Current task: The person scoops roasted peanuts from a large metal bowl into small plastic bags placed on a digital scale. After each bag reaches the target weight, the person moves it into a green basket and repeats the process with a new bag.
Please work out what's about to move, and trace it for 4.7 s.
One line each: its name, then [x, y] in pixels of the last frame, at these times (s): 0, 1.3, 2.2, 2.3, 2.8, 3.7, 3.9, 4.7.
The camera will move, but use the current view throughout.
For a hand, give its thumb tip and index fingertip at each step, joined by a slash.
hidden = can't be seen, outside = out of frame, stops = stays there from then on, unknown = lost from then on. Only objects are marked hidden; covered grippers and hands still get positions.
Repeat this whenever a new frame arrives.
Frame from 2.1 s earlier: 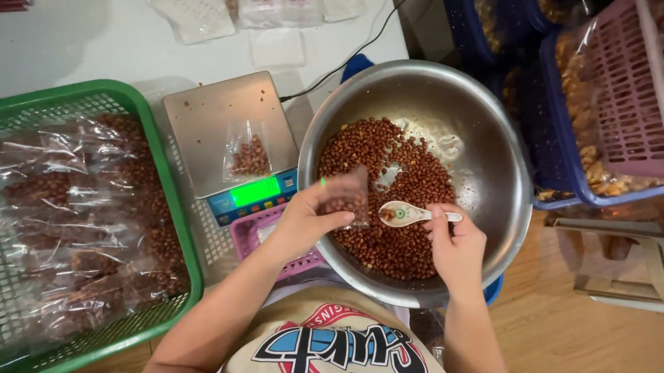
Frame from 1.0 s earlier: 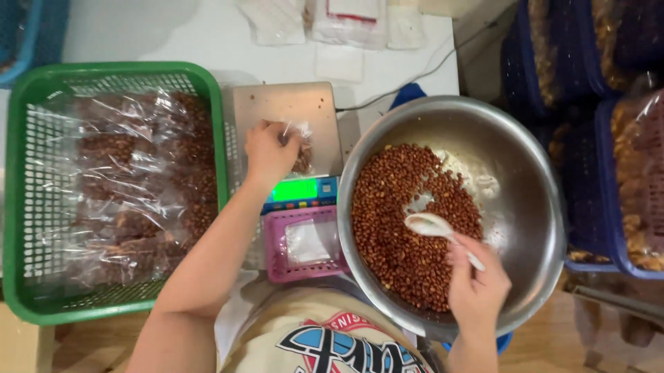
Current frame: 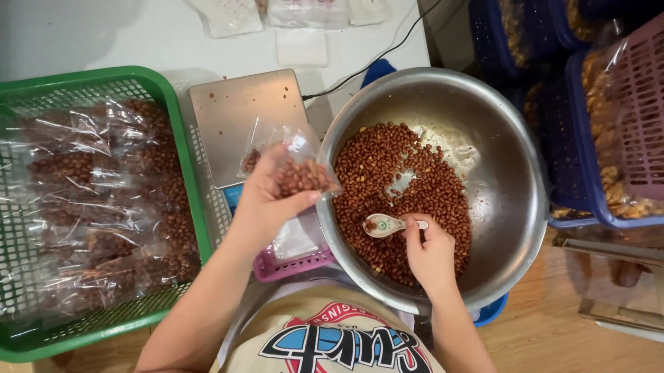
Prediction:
white plastic soup spoon: [392, 225] [416, 221] [412, 196] [418, 197] [403, 156] [410, 218] [438, 216] [486, 202]
small clear bag of peanuts: [303, 174] [263, 139] [267, 160] stops
small clear bag of peanuts: hidden hidden hidden hidden hidden [317, 227] [376, 219] [375, 199]
left hand: [318, 199]/[295, 145] [268, 131]/[261, 121] [182, 184]/[177, 177] [261, 213]/[268, 207] [298, 239]/[295, 231] [314, 223]/[311, 220] [363, 223]/[362, 203] [375, 194]/[384, 200]
right hand: [414, 217]/[404, 216] [442, 234]/[435, 224] [434, 196]/[431, 192] [431, 201]/[423, 195] [415, 165]/[407, 162] [434, 209]/[420, 211] [476, 207]/[458, 205] [504, 248]/[496, 233]

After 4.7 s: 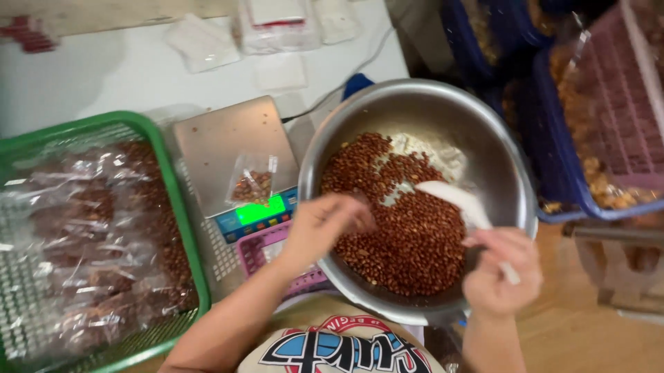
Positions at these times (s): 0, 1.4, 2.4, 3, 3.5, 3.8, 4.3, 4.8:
white plastic soup spoon: [465, 207] [417, 183] [417, 217] [456, 206] [395, 229] [387, 243] [392, 260] [398, 272]
small clear bag of peanuts: [355, 216] [259, 181] [259, 181] [259, 181] [197, 143] [284, 173] [366, 245] [375, 256]
small clear bag of peanuts: hidden hidden [341, 229] [318, 192] [254, 187] stops
left hand: [356, 209]/[367, 214] [280, 245]/[280, 241] [332, 231]/[331, 226] [313, 190]/[318, 200] [204, 145]/[185, 123] [270, 162]/[272, 163] [367, 246]/[382, 228] [371, 244]/[392, 239]
right hand: [487, 252]/[478, 237] [427, 183]/[424, 181] [459, 210]/[442, 207] [483, 242]/[475, 227] [417, 244]/[408, 232] [399, 242]/[399, 238] [389, 257]/[377, 243] [392, 267]/[379, 252]

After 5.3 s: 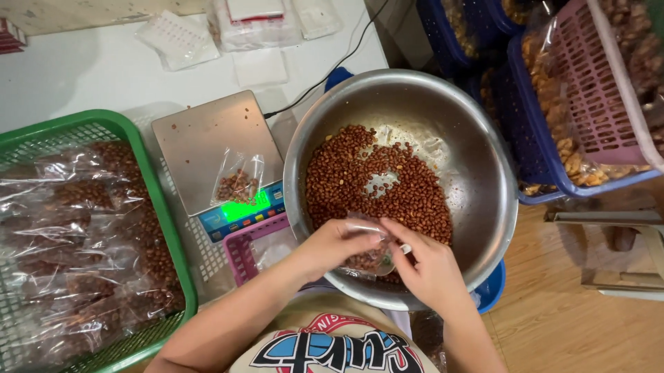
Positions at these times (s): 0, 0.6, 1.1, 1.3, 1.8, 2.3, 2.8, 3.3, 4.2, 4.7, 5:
white plastic soup spoon: [394, 255] [396, 244] [367, 228] [370, 227] [426, 210] [431, 210] [403, 212] [400, 204] [396, 198] [394, 187] [370, 195]
small clear bag of peanuts: [366, 249] [258, 181] [227, 177] [227, 177] [227, 177] [227, 177] [204, 170] [183, 164] [79, 197] hidden hidden
small clear bag of peanuts: [239, 180] [208, 154] [175, 125] [208, 144] [340, 212] [291, 186] [222, 160] [240, 167] stops
left hand: [376, 235]/[387, 234] [266, 176]/[278, 190] [176, 126]/[141, 106] [179, 135]/[185, 130] [341, 239]/[341, 191] [287, 182]/[298, 190] [209, 150]/[198, 140] [198, 162]/[157, 138] [118, 196]/[88, 188] [273, 246]/[273, 240] [282, 251]/[276, 241]
right hand: [394, 246]/[385, 220] [405, 238]/[404, 211] [378, 223]/[371, 220] [387, 221]/[378, 221] [452, 217]/[441, 212] [451, 230]/[448, 223] [425, 221]/[421, 209] [420, 211]/[417, 200] [415, 205]/[411, 191] [411, 189]/[406, 188] [396, 185]/[386, 185]

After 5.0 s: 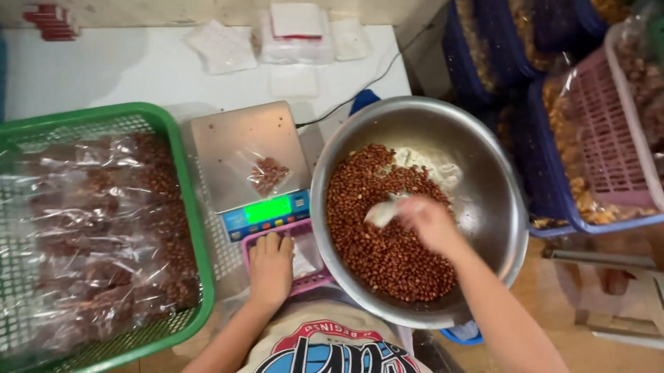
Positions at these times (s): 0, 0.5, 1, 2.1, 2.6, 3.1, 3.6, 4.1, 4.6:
white plastic soup spoon: [386, 211] [393, 228] [424, 237] [431, 228] [429, 221] [410, 229] [397, 242] [412, 259] [414, 258]
small clear bag of peanuts: [267, 172] [267, 172] [267, 172] [236, 170] [73, 202] [78, 192] hidden hidden hidden
small clear bag of peanuts: hidden [278, 233] [360, 244] [251, 167] [250, 198] stops
left hand: [293, 258]/[289, 247] [270, 241]/[272, 248] [350, 240]/[348, 239] [238, 155]/[227, 149] [81, 215]/[91, 197] [101, 197]/[96, 184] [274, 334]/[274, 321] [264, 326]/[253, 305] [294, 341]/[259, 309]
right hand: [413, 204]/[402, 203] [397, 223]/[387, 226] [458, 229]/[442, 227] [454, 250]/[447, 237] [450, 239]/[447, 226] [420, 240]/[414, 229] [403, 248]/[397, 242] [413, 273]/[411, 266] [419, 283]/[416, 263]

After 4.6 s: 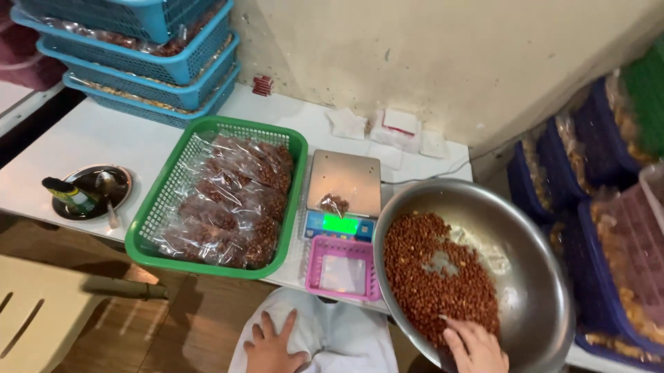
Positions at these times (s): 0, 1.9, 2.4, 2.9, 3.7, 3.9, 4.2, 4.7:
white plastic soup spoon: [446, 320] hidden hidden [443, 355] [457, 279] [460, 263] [432, 241] [433, 291]

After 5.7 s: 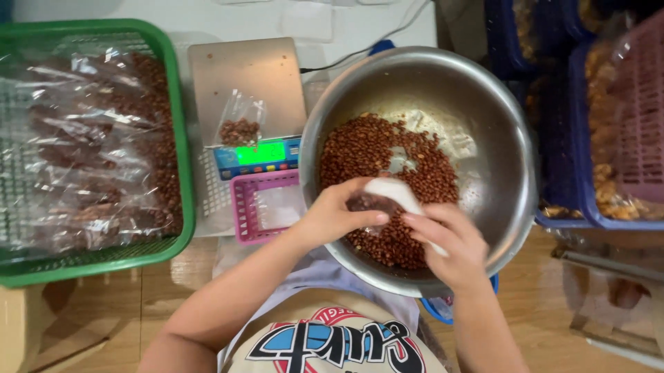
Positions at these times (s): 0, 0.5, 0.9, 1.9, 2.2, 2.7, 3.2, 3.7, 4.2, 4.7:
white plastic soup spoon: [405, 202] [416, 197] [403, 209] [396, 232] [397, 237] [400, 236] [399, 217] [392, 209] [384, 208] [438, 197]
small clear bag of peanuts: [241, 124] [241, 124] [274, 97] [364, 213] [366, 215] [373, 232] [242, 101] [263, 118] [253, 123] [253, 123]
small clear bag of peanuts: [369, 205] [224, 96] [228, 103] [238, 124] [238, 124] [238, 124] [238, 124] [238, 124] [224, 84] [353, 190]
left hand: [387, 217]/[382, 182] [240, 94]/[231, 87] [259, 92]/[254, 100] [374, 203]/[384, 196] [370, 195]/[386, 202] [391, 220]/[390, 216] [243, 92]/[235, 88] [256, 103]/[256, 101] [206, 74]/[221, 72] [356, 227]/[349, 160]
right hand: [408, 227]/[405, 218] [435, 218]/[427, 206] [403, 210]/[410, 210] [399, 230]/[381, 216] [398, 232]/[383, 213] [398, 231]/[383, 201] [399, 221]/[395, 212] [395, 217]/[391, 209] [394, 203]/[385, 204] [468, 201]/[455, 195]

